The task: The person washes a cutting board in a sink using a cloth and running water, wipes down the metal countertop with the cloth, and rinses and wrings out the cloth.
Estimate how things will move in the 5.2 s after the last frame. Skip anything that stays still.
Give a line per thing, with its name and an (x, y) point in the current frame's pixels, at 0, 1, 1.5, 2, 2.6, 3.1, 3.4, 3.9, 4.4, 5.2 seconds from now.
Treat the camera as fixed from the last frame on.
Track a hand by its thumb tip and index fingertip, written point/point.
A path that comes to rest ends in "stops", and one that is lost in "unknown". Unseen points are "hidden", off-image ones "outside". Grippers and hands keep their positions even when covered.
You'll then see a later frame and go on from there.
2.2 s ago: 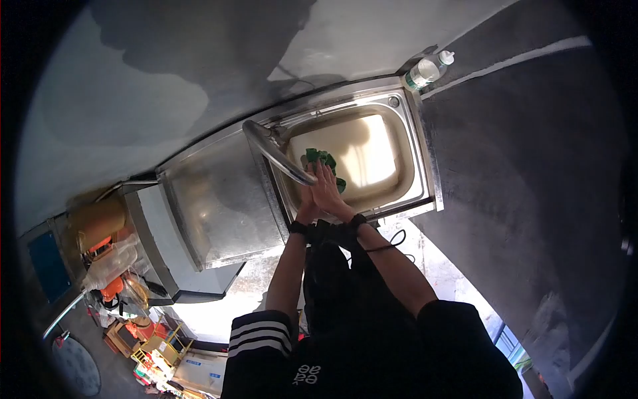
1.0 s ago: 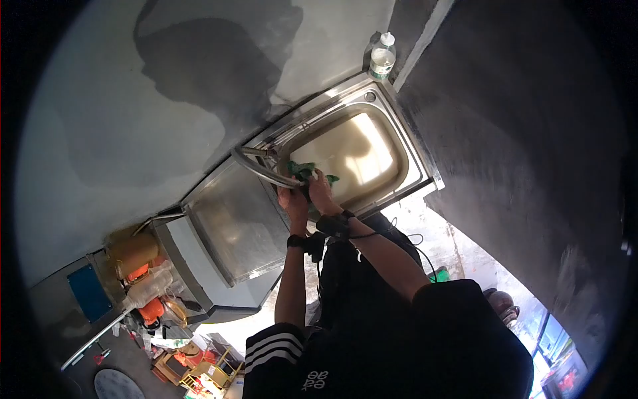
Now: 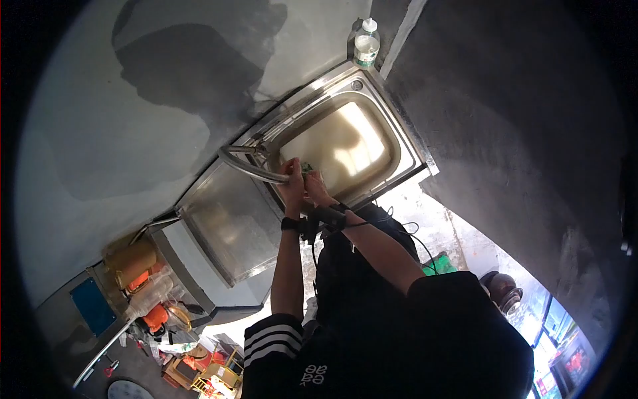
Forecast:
green cloth: (306, 170) (304, 180) (315, 169) (336, 152) (311, 179) (282, 196) (260, 212) (268, 196) (295, 183) (328, 175)
left hand: (298, 161)/(296, 160) (299, 196)/(294, 184) (287, 194)/(284, 188) (275, 187)/(273, 182) (258, 196)/(259, 194) (242, 202)/(245, 202) (221, 215)/(226, 213) (221, 217)/(225, 215) (246, 207)/(249, 205) (271, 179)/(275, 179)
right hand: (299, 177)/(300, 176) (308, 160)/(303, 161) (323, 149)/(308, 152) (397, 110)/(395, 110) (386, 137)/(375, 137) (335, 150)/(327, 154) (313, 159)/(312, 167) (349, 136)/(350, 144) (379, 131)/(364, 129) (425, 137)/(416, 134)

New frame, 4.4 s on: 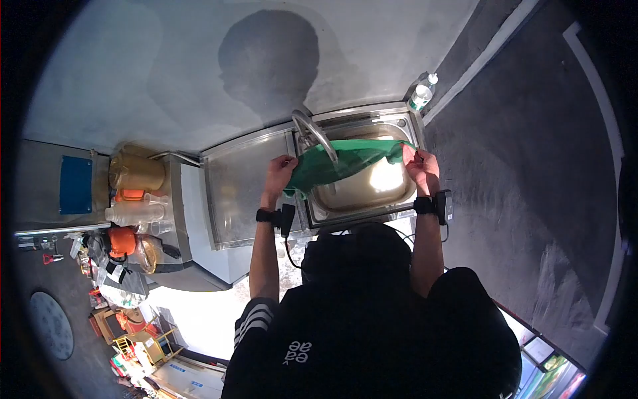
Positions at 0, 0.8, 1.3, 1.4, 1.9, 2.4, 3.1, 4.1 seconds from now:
green cloth: (344, 160) (373, 163) (355, 166) (351, 168) (339, 172) (317, 178) (294, 195) (324, 179)
left hand: (296, 160)/(297, 162) (324, 151)/(325, 154) (308, 161)/(310, 163) (305, 163)/(307, 165) (291, 174)/(293, 177) (276, 188)/(277, 190) (249, 213)/(248, 219) (282, 188)/(283, 188)
right hand: (417, 148)/(407, 143) (449, 159)/(444, 155) (428, 159)/(419, 154) (424, 159)/(414, 154) (408, 158)/(396, 154) (386, 159)/(377, 158) (350, 153)/(356, 160) (396, 156)/(386, 146)

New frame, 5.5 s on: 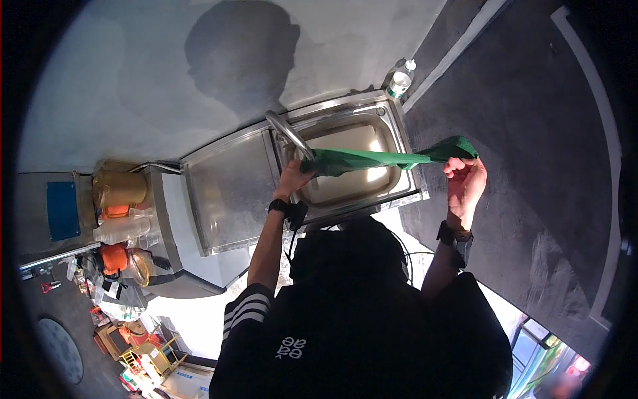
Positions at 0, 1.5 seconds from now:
green cloth: (374, 160) (335, 168)
left hand: (314, 174)/(308, 166) (340, 177)/(343, 161)
right hand: (467, 159)/(462, 157) (340, 163)/(337, 172)

